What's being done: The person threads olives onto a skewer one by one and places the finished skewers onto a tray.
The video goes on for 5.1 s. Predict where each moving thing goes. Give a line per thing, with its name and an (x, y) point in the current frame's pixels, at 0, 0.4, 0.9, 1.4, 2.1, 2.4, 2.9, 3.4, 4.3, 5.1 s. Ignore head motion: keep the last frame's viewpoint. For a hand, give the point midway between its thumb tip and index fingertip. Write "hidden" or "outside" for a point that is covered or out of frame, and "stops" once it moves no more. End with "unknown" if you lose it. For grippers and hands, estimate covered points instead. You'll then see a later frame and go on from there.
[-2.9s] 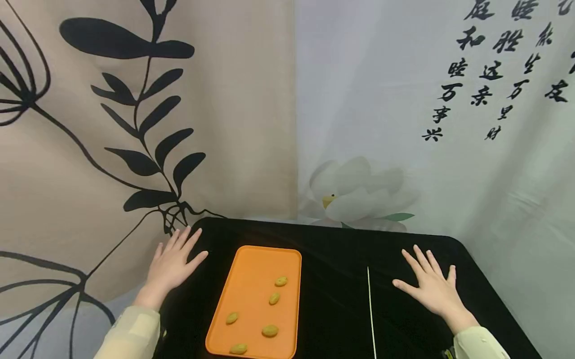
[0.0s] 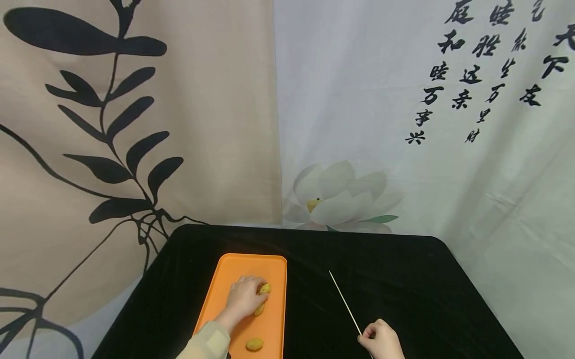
thin wooden skewer: (353, 318) (356, 292) (362, 292) (351, 303) (343, 303) (341, 303) (342, 308) (338, 314) (333, 318) (325, 320)
green olive: (264, 289) (267, 284) (271, 293) (269, 301) (265, 300) (263, 303) (266, 309) (269, 314) (272, 320) (275, 321)
left hand: (263, 289) (265, 281) (270, 292) (268, 300) (264, 301) (261, 302) (266, 309) (269, 315) (271, 323) (275, 322)
right hand: (357, 338) (371, 317) (387, 303) (384, 307) (377, 306) (375, 306) (375, 311) (370, 316) (363, 322) (354, 324)

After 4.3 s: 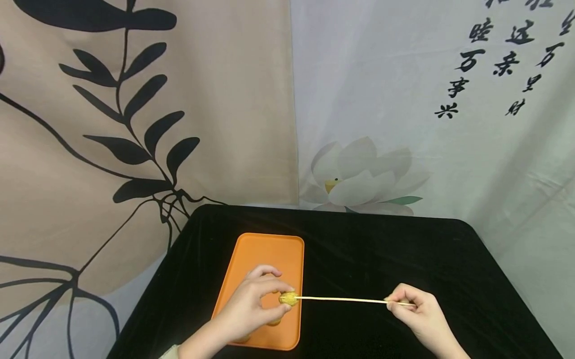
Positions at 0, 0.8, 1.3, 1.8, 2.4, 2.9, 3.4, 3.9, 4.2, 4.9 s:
thin wooden skewer: (349, 299) (342, 300) (332, 286) (327, 288) (323, 288) (322, 290) (318, 290) (315, 287) (312, 284) (307, 282)
green olive: (288, 298) (292, 299) (290, 278) (286, 278) (292, 281) (294, 286) (295, 286) (299, 287) (300, 285) (304, 286)
left hand: (288, 301) (291, 301) (288, 276) (284, 275) (289, 278) (292, 283) (293, 284) (296, 283) (297, 283) (301, 283)
right hand: (381, 304) (372, 305) (363, 298) (360, 303) (356, 305) (355, 304) (352, 304) (348, 300) (346, 299) (340, 297)

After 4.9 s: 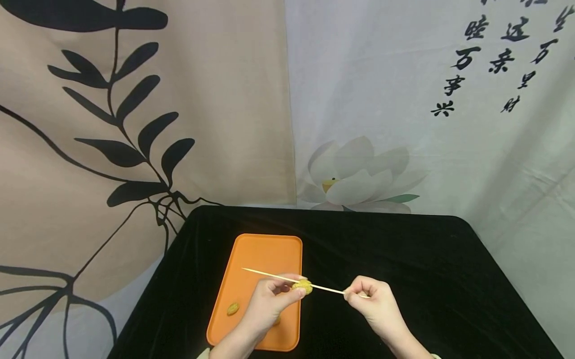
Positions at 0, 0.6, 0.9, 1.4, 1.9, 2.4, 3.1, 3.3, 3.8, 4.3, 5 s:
thin wooden skewer: (306, 283) (299, 284) (299, 284) (296, 286) (293, 287) (338, 278) (369, 284) (370, 287) (359, 287) (355, 287) (355, 291)
green olive: (303, 287) (309, 291) (312, 291) (319, 295) (320, 296) (362, 291) (390, 300) (392, 302) (383, 295) stops
green olive: (274, 290) (274, 290) (274, 290) (274, 290) (274, 290) (274, 288) (275, 286) (275, 285) (284, 275) (283, 278) (284, 285)
left hand: (300, 284) (308, 287) (310, 288) (317, 292) (318, 293) (283, 280) (272, 287) (272, 285) (281, 276) (281, 278) (282, 286)
right hand: (340, 297) (332, 297) (332, 298) (328, 298) (331, 298) (372, 296) (398, 308) (402, 309) (395, 302) stops

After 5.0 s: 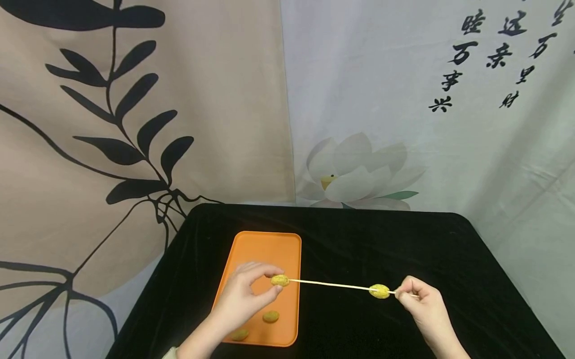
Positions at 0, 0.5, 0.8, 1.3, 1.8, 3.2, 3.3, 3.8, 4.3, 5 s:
thin wooden skewer: (352, 287) (348, 292) (348, 292) (346, 291) (345, 290) (328, 290) (327, 290) (326, 290) (321, 286) (313, 281)
green olive: (379, 291) (375, 296) (373, 295) (372, 295) (370, 293) (351, 302) (351, 302) (350, 300) (344, 298) (336, 295)
left hand: (279, 282) (282, 288) (282, 289) (284, 289) (285, 288) (273, 272) (272, 272) (275, 273) (278, 271) (282, 270)
right hand: (392, 295) (386, 300) (385, 300) (383, 299) (381, 297) (363, 305) (362, 305) (362, 304) (356, 302) (347, 300)

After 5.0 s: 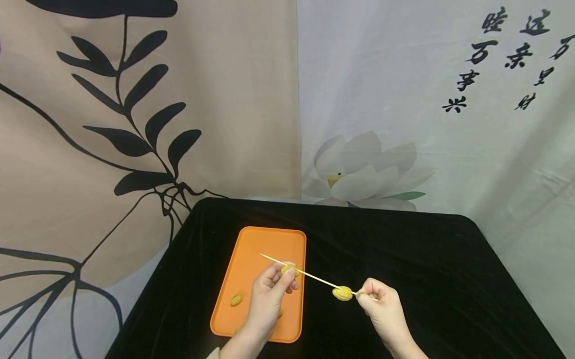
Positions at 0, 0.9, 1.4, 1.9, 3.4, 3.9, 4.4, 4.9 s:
thin wooden skewer: (320, 279) (315, 277) (312, 277) (310, 277) (305, 280) stops
green olive: (342, 293) (339, 292) (337, 291) (334, 287) (329, 285) stops
green olive: (290, 271) (298, 275) (302, 278) (304, 279) (308, 286) (311, 288) (313, 289) (316, 290)
left hand: (290, 267) (298, 274) (302, 276) (304, 276) (308, 283) (311, 285) stops
right hand: (353, 299) (349, 296) (347, 296) (344, 295) (338, 299) stops

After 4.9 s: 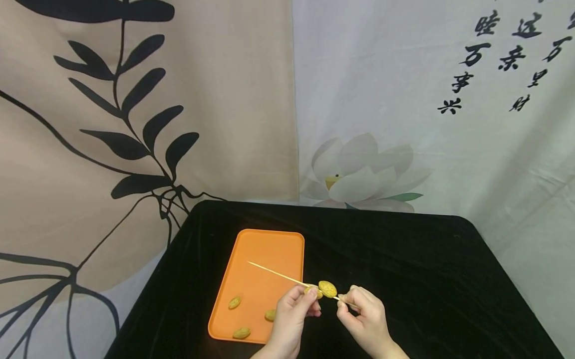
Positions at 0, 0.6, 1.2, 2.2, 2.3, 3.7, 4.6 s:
thin wooden skewer: (305, 284) (303, 284) (305, 280) (308, 280) (308, 280) (361, 276) (365, 279)
green olive: (327, 289) (326, 289) (325, 289) (328, 290) (328, 291) (380, 290) (390, 283)
green olive: (314, 292) (314, 293) (313, 290) (311, 288) (311, 288) (366, 282) (372, 285)
green olive: (270, 315) (270, 315) (270, 315) (270, 315) (270, 315) (271, 311) (274, 274)
left hand: (312, 290) (312, 291) (309, 287) (307, 283) (307, 282) (272, 310) (274, 273)
right hand: (337, 305) (334, 304) (332, 308) (333, 309) (333, 309) (385, 297) (398, 290)

